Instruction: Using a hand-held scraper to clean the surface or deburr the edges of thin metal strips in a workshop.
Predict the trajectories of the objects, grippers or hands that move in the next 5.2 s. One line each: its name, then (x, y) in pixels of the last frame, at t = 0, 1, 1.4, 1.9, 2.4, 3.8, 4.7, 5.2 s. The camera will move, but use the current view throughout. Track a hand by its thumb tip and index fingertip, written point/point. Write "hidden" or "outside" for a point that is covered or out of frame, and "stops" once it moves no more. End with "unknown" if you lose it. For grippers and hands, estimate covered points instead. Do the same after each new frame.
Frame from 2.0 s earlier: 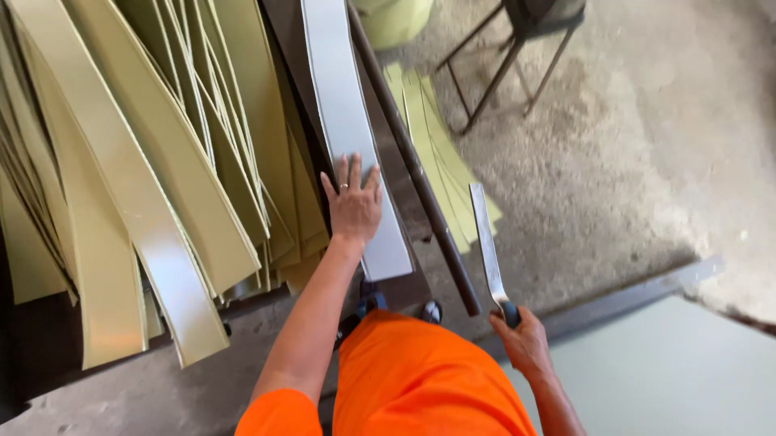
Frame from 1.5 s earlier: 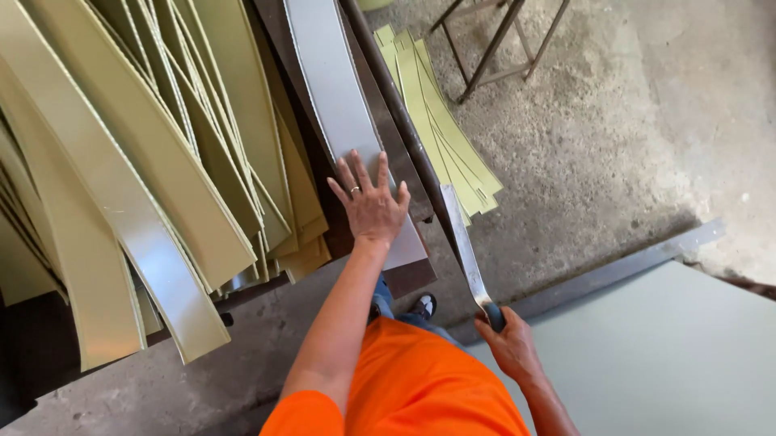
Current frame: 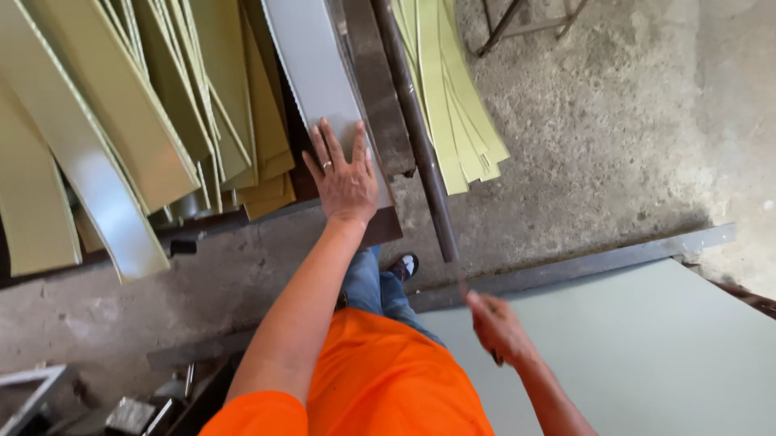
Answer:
curved silver-grey metal strip: (315, 70) (313, 59) (312, 50) (313, 45) (316, 47) (319, 67) (303, 23) (300, 11)
flat steel scraper with dark handle: (473, 303) (463, 184) (437, 160) (428, 182) (437, 202) (403, 222) (432, 170) (413, 136)
left hand: (365, 154)/(357, 118) (364, 134)/(353, 100) (363, 138)/(353, 103) (364, 128)/(351, 95) (360, 129)/(351, 95) (354, 127)/(346, 92) (335, 90)/(326, 60) (354, 94)/(344, 49)
right hand: (471, 294)/(477, 317) (468, 212)/(465, 244) (447, 198)/(450, 227) (429, 199)/(436, 228) (442, 225)/(445, 249) (417, 266)/(426, 274) (427, 211)/(436, 235) (389, 201)/(418, 208)

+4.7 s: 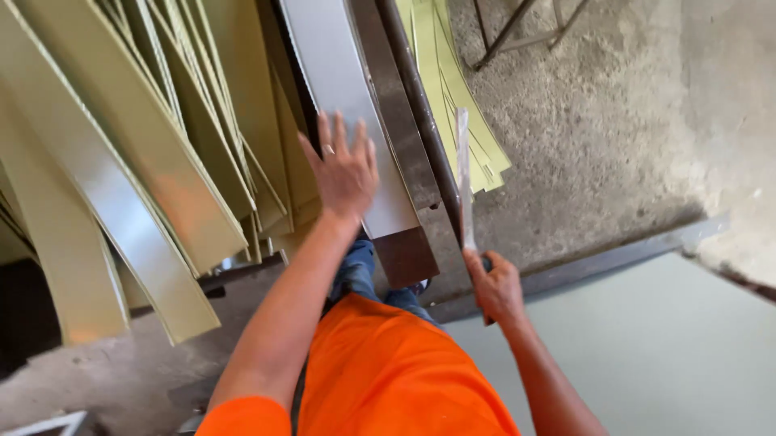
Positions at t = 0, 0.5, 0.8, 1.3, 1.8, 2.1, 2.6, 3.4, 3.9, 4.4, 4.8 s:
curved silver-grey metal strip: (341, 85) (338, 74) (343, 85) (341, 98) (343, 94) (346, 95) (339, 89) (362, 135) stops
flat steel scraper with dark handle: (467, 212) (445, 179) (488, 250) (503, 253) (431, 236) (514, 192) (423, 207) (486, 273) (475, 313) (440, 271) (445, 261)
left hand: (372, 143)/(362, 116) (390, 145)/(379, 106) (393, 168)/(387, 133) (390, 171)/(383, 136) (392, 166)/(384, 132) (393, 167)/(374, 133) (389, 172)/(374, 139) (399, 177)/(394, 143) (396, 192)/(395, 158) (399, 190)/(394, 157) (400, 186)/(395, 155)
right hand: (466, 252)/(474, 272) (427, 243)/(453, 246) (482, 295)/(487, 320) (512, 278)/(501, 299) (448, 280)/(453, 291) (507, 240)/(497, 261) (441, 246)/(451, 269) (471, 331)/(491, 343) (477, 325)/(479, 344) (459, 321)/(469, 339) (465, 306)/(472, 322)

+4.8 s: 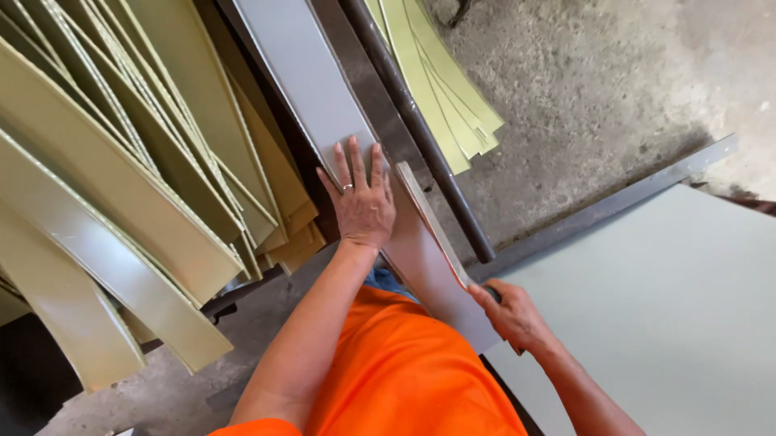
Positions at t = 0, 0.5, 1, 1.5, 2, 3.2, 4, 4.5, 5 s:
curved silver-grey metal strip: (337, 131) (336, 132) (335, 127) (349, 150) (347, 146) (404, 239) (404, 229) (394, 230) (387, 212)
flat steel scraper with dark handle: (446, 245) (504, 184) (427, 204) (461, 211) (409, 175) (506, 242) (478, 236) (465, 212) (457, 200)
left hand: (387, 177)/(376, 145) (386, 179)/(367, 145) (385, 176)/(369, 143) (343, 110)/(327, 75) (343, 107)/(326, 74) (395, 187)/(380, 154) (395, 187)/(372, 154) (362, 152)/(342, 118) (356, 130)/(341, 99)
right hand: (473, 288)/(483, 302) (506, 234)/(497, 255) (446, 249)/(453, 268) (466, 204)/(463, 225) (433, 217)/(446, 227) (504, 298)/(512, 308) (491, 256)/(490, 273) (481, 253)/(488, 272) (469, 229)/(473, 249)

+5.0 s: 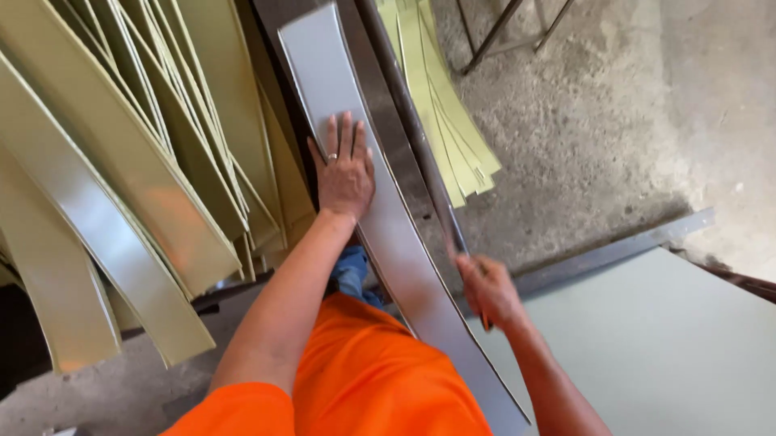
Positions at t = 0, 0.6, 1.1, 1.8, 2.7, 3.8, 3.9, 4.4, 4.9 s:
curved silver-grey metal strip: (386, 233) (387, 235) (415, 281) (405, 272) (410, 258) (412, 269) (408, 259) (404, 247) (412, 253)
flat steel scraper with dark handle: (453, 230) (415, 222) (473, 262) (453, 268) (476, 191) (448, 168) (461, 165) (477, 125) (399, 159)
left hand: (368, 153)/(359, 124) (368, 154)/(358, 122) (357, 123)/(351, 88) (364, 128)/(353, 96) (362, 123)/(350, 90) (349, 110)/(339, 78) stops
right hand: (462, 259)/(463, 279) (426, 259)/(433, 268) (454, 316)/(472, 326) (443, 277)/(450, 292) (490, 219)/(493, 257) (466, 217)/(468, 228) (481, 200)/(479, 218) (478, 158)/(466, 187) (421, 184)/(430, 206)

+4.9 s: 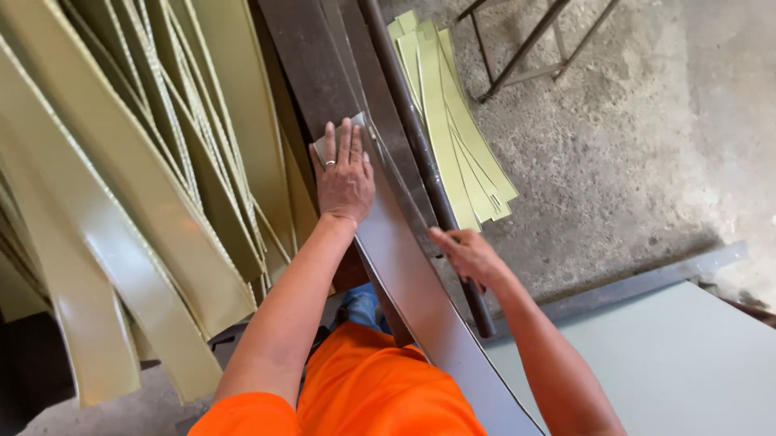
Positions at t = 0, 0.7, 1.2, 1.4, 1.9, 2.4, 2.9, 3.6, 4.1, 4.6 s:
curved silver-grey metal strip: (422, 300) (420, 301) (421, 300) (424, 304) (430, 315) (487, 311) (654, 260) outside outside outside
flat steel scraper with dark handle: (412, 206) (430, 176) (460, 158) (411, 198) (485, 246) (559, 273) (697, 266) outside outside outside
left hand: (366, 158)/(355, 126) (365, 156)/(357, 122) (366, 156)/(356, 124) (366, 157)/(357, 126) (368, 154)/(360, 124) (441, 237)/(427, 219) (652, 290)/(639, 277) outside outside outside
right hand: (433, 231)/(441, 253) (444, 206)/(462, 235) (467, 189)/(477, 222) (429, 230)/(442, 244) (471, 302)/(500, 294) (544, 341)/(559, 342) (689, 336)/(711, 334) outside outside outside

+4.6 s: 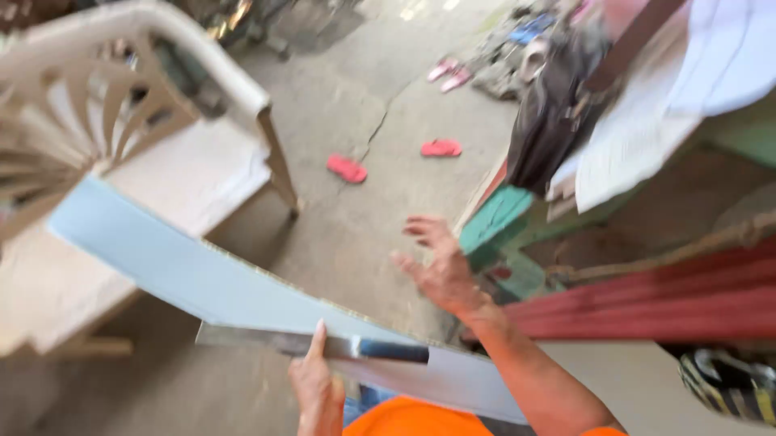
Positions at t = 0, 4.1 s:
curved silver-grey metal strip: (279, 312) (380, 73)
flat steel scraper with dark handle: (313, 344) (377, 108)
left hand: (325, 326)/(330, 327) (388, 97)/(392, 103)

